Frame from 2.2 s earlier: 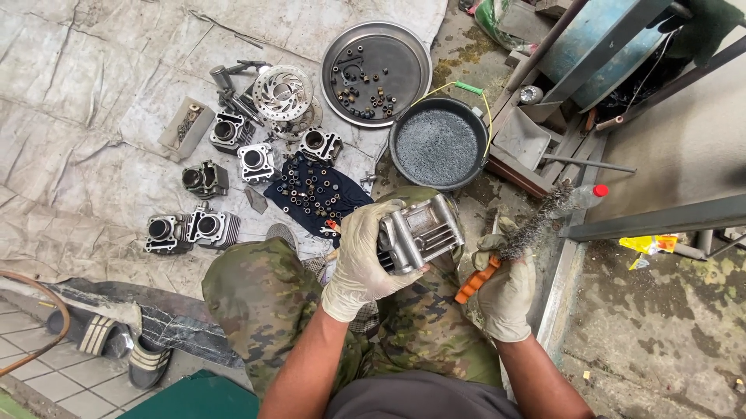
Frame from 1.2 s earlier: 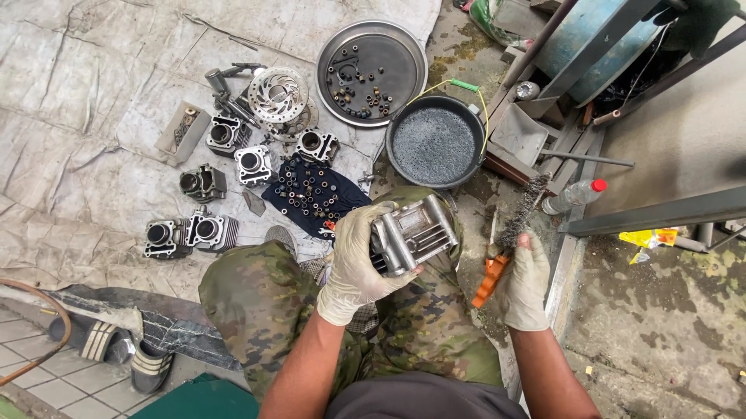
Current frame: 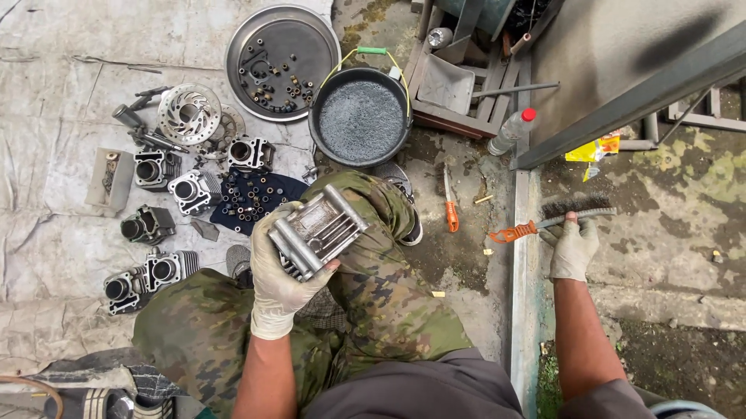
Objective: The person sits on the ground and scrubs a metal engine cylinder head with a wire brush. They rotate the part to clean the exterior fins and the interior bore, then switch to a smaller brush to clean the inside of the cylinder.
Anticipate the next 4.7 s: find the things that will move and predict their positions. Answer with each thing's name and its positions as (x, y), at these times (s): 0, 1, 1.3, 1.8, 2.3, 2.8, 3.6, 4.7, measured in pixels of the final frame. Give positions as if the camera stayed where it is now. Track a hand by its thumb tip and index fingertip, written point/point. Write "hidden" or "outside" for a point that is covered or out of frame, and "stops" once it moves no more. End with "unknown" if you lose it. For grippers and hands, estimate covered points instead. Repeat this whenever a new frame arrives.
wire brush: (571, 213) (559, 237) (529, 246) (484, 247) (472, 183) (362, 209) (341, 207) (420, 180)
orange plastic brush handle: (514, 232) (525, 234) (506, 212) stops
right hand: (572, 211)/(569, 216) (562, 237)/(563, 239) (529, 246)/(532, 248) (480, 238)/(484, 240) (469, 194)/(466, 188) (387, 205)/(383, 196) (355, 210)/(355, 197) (422, 196)/(419, 182)

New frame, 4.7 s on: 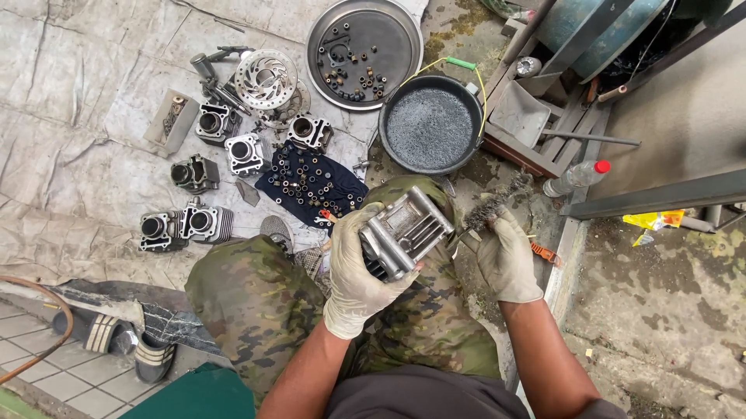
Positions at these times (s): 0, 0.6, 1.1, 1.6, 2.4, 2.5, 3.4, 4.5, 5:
finned metal engine cylinder: (404, 234) (399, 234) (394, 233) (401, 231) (403, 236) (398, 242) (420, 251) (381, 229) (385, 237)
wire brush: (494, 204) (414, 240) (413, 237) (425, 239) (431, 244) (457, 220) (467, 238) (497, 203) (449, 235)
left hand: (424, 263)/(375, 212) (416, 271)/(380, 208) (415, 245)/(380, 213) (414, 246)/(380, 215) (414, 255)/(378, 214) (420, 276)/(374, 211) (439, 274)/(395, 224) (392, 266)/(356, 204) (367, 247)/(359, 191)
right hand: (492, 220)/(493, 205) (452, 238)/(433, 224) (441, 228)/(427, 209) (475, 187)/(479, 169) (485, 252)/(484, 259) (512, 245)/(506, 243) (530, 264)/(531, 265) (537, 243)/(526, 244) (482, 261)/(473, 265)

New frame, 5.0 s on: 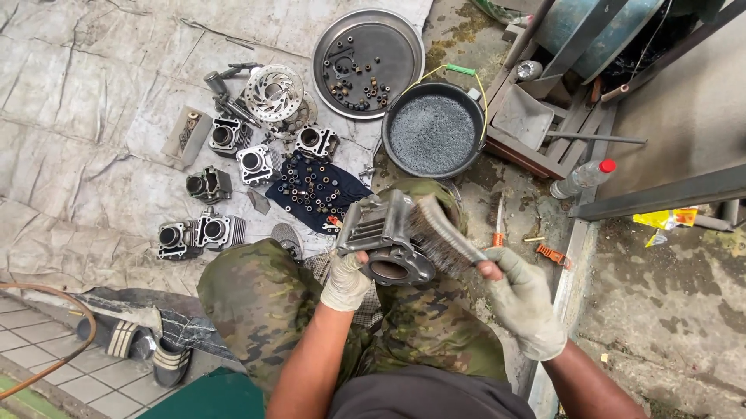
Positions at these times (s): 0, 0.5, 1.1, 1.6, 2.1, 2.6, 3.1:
wire brush: (449, 236) (461, 212) (454, 212) (435, 234) (468, 226) (448, 240) (473, 234)
left hand: (367, 248)/(360, 195) (361, 255)/(353, 204) (359, 245)/(355, 201) (362, 255)/(362, 204) (355, 227)/(365, 212) (352, 216)/(360, 207) (340, 218)/(352, 197)
right hand: (482, 261)/(473, 266) (491, 240)/(486, 240) (486, 242)/(476, 247) (476, 253)/(467, 257) (498, 269)/(493, 262) (489, 268)/(490, 265) (510, 273)/(507, 262)

